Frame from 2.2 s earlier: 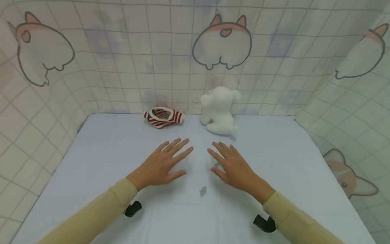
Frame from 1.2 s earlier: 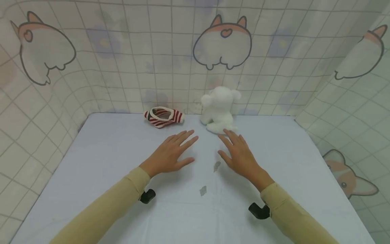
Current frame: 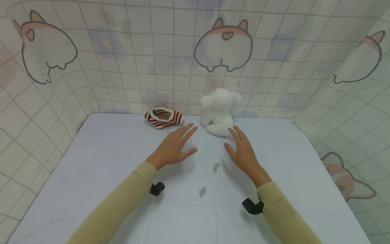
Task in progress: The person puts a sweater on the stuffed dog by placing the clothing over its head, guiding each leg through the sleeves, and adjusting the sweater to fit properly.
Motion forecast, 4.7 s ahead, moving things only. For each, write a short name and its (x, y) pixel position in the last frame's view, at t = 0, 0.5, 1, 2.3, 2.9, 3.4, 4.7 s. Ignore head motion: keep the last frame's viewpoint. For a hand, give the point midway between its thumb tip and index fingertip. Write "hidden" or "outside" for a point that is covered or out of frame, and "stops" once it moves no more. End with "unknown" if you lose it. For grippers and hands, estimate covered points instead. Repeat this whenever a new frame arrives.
left hand: (196, 138) (196, 133) (198, 130) (200, 125) (201, 124) (200, 124) (196, 125)
right hand: (225, 135) (227, 134) (228, 131) (228, 128) (228, 128) (226, 127) (221, 121)

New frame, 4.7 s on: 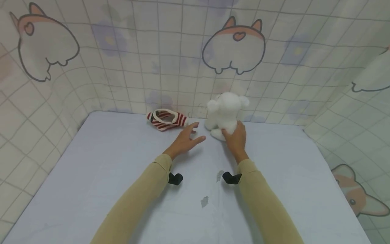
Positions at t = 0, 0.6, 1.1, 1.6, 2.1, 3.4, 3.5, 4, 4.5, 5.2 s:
white stuffed dog: (225, 115) (226, 117) (229, 120) (228, 122) (225, 125) (220, 122) (221, 122) (222, 122) (223, 124) (219, 126)
left hand: (201, 129) (199, 129) (199, 128) (200, 126) (202, 123) (205, 125) (206, 125) (209, 128) (211, 133) (209, 133)
right hand: (227, 125) (229, 127) (230, 129) (228, 132) (225, 134) (227, 126) (227, 127) (227, 129) (228, 131) (226, 137)

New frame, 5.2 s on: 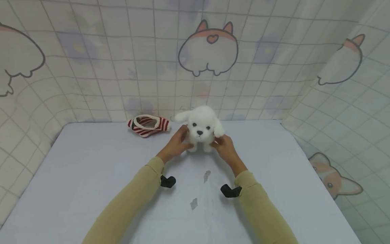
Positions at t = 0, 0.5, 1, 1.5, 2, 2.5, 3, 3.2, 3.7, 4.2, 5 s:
red and white striped sweater: (148, 125) (148, 125) (148, 125) (148, 125) (148, 125) (148, 125) (148, 124) (148, 124) (149, 128) (154, 138) (162, 152)
left hand: (192, 135) (191, 137) (188, 139) (180, 140) (171, 137) (162, 132) (157, 128) (156, 129) (156, 131) (161, 139) (168, 154)
right hand: (209, 137) (208, 139) (213, 140) (207, 149) (195, 153) (188, 154) (182, 153) (181, 153) (177, 151) (176, 148) (174, 148)

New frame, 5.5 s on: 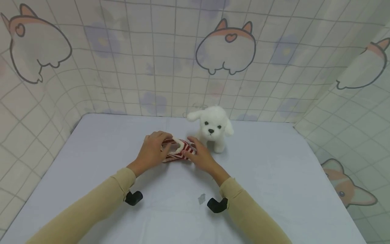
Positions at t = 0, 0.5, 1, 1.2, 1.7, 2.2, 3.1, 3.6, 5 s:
red and white striped sweater: (175, 149) (174, 147) (172, 148) (172, 152) (174, 158) (184, 159) (198, 155) (209, 146) (213, 137)
left hand: (173, 141) (168, 134) (168, 139) (168, 141) (169, 148) (176, 148) (191, 154) (198, 144) (204, 132)
right hand: (185, 143) (183, 141) (181, 139) (181, 143) (181, 151) (190, 154) (205, 151) (219, 144) (222, 125)

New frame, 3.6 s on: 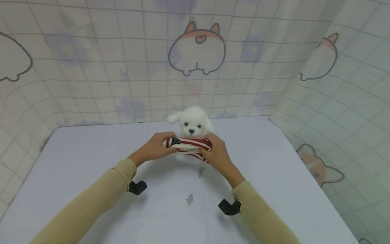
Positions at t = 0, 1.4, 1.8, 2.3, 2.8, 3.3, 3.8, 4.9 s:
white stuffed dog: (193, 126) (193, 126) (193, 126) (194, 127) (194, 132) (193, 138) (192, 141) (191, 141)
red and white striped sweater: (189, 146) (192, 137) (192, 136) stops
left hand: (179, 146) (183, 133) (186, 124) (187, 123) (186, 126) (185, 131) stops
right hand: (199, 143) (201, 124) (201, 124) (203, 123) (205, 125) (203, 130) (202, 133) (199, 131)

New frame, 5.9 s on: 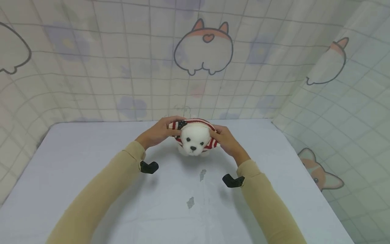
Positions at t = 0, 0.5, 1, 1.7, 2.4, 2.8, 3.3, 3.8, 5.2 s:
red and white striped sweater: (194, 131) (196, 129) (195, 130) (196, 137) (195, 140) (195, 141) (184, 146) (191, 145) (185, 142)
left hand: (186, 126) (187, 123) (187, 128) (187, 132) (186, 134) (185, 135) (185, 140) (181, 135) (174, 135)
right hand: (205, 130) (207, 124) (204, 128) (204, 133) (203, 135) (203, 135) (203, 145) (204, 131) (198, 116)

